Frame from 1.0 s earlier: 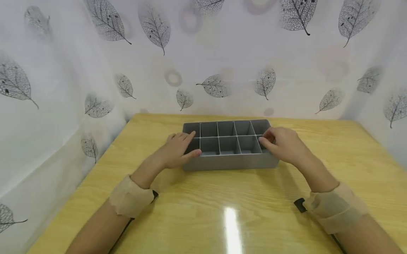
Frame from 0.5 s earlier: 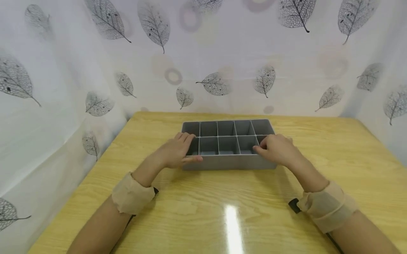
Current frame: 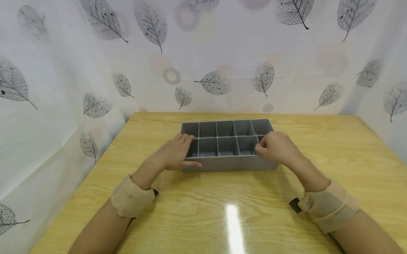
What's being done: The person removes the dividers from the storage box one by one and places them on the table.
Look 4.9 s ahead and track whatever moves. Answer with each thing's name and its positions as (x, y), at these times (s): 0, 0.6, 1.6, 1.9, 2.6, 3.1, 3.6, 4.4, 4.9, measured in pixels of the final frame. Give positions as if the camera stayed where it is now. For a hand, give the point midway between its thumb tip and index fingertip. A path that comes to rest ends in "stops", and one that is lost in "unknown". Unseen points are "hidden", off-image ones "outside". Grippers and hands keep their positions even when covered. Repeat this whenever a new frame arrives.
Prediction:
gray plastic divider: (258, 143) (259, 140) (259, 137) (258, 140) (259, 138) (259, 139) (260, 138) (266, 131) (299, 110)
right hand: (264, 150) (263, 150) (266, 149) (262, 152) (266, 149) (263, 152) (266, 150) (272, 139) (302, 108)

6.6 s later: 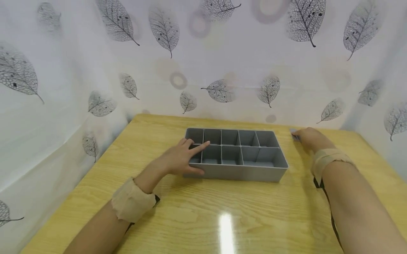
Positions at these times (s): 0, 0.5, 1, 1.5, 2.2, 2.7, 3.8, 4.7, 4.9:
gray plastic divider: (257, 138) (257, 138) (257, 137) (257, 136) (258, 135) (258, 132) (258, 133) (259, 131) (260, 130)
right hand: (301, 139) (280, 117) (264, 139) (262, 145) (260, 145) (261, 140) (261, 144) (263, 141) (264, 140)

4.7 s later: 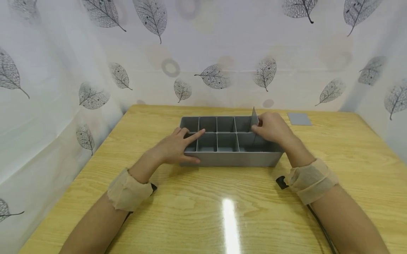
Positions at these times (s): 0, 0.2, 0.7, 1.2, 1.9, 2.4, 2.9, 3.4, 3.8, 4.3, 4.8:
gray plastic divider: (254, 118) (255, 117) (254, 118) (255, 114) (332, 76) (316, 117) (304, 130) (299, 133) (296, 132) (298, 136) (300, 132)
right hand: (259, 129) (260, 127) (255, 130) (259, 121) (332, 81) (318, 110) (307, 125) (312, 136) (299, 133) (302, 139) (301, 135)

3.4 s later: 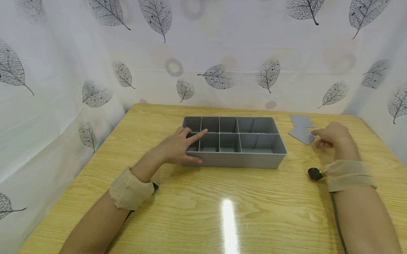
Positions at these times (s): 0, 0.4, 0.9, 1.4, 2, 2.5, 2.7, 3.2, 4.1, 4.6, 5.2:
gray plastic divider: (240, 143) (240, 143) (240, 143) (240, 143) (240, 143) (240, 143) (240, 139) (240, 134) (245, 125) (276, 94) (309, 127)
right hand: (315, 138) (301, 135) (304, 141) (304, 137) (290, 110) (245, 145) (244, 148) (246, 142) (258, 126) (285, 104) (317, 134)

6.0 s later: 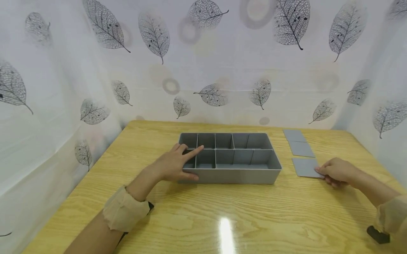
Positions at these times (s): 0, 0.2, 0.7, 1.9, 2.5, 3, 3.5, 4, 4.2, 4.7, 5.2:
gray plastic divider: (233, 141) (233, 141) (233, 141) (233, 141) (233, 141) (233, 141) (233, 141) (232, 138) (232, 138) (232, 135) (232, 132)
right hand: (320, 175) (321, 174) (322, 174) (322, 173) (322, 173) (321, 170) (286, 134) (234, 144) (234, 145) (235, 145) (235, 140)

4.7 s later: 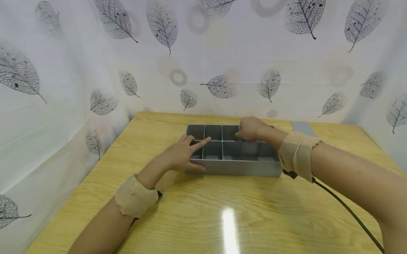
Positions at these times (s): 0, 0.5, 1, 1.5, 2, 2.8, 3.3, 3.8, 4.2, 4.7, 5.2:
gray plastic divider: (240, 128) (240, 125) (241, 122) (240, 125) (241, 123) (240, 121) (261, 97) (312, 150) (319, 176) (321, 177) (323, 174)
right hand: (243, 138) (243, 133) (241, 128) (242, 139) (244, 138) (244, 136) (266, 113) (317, 153) (328, 181) stops

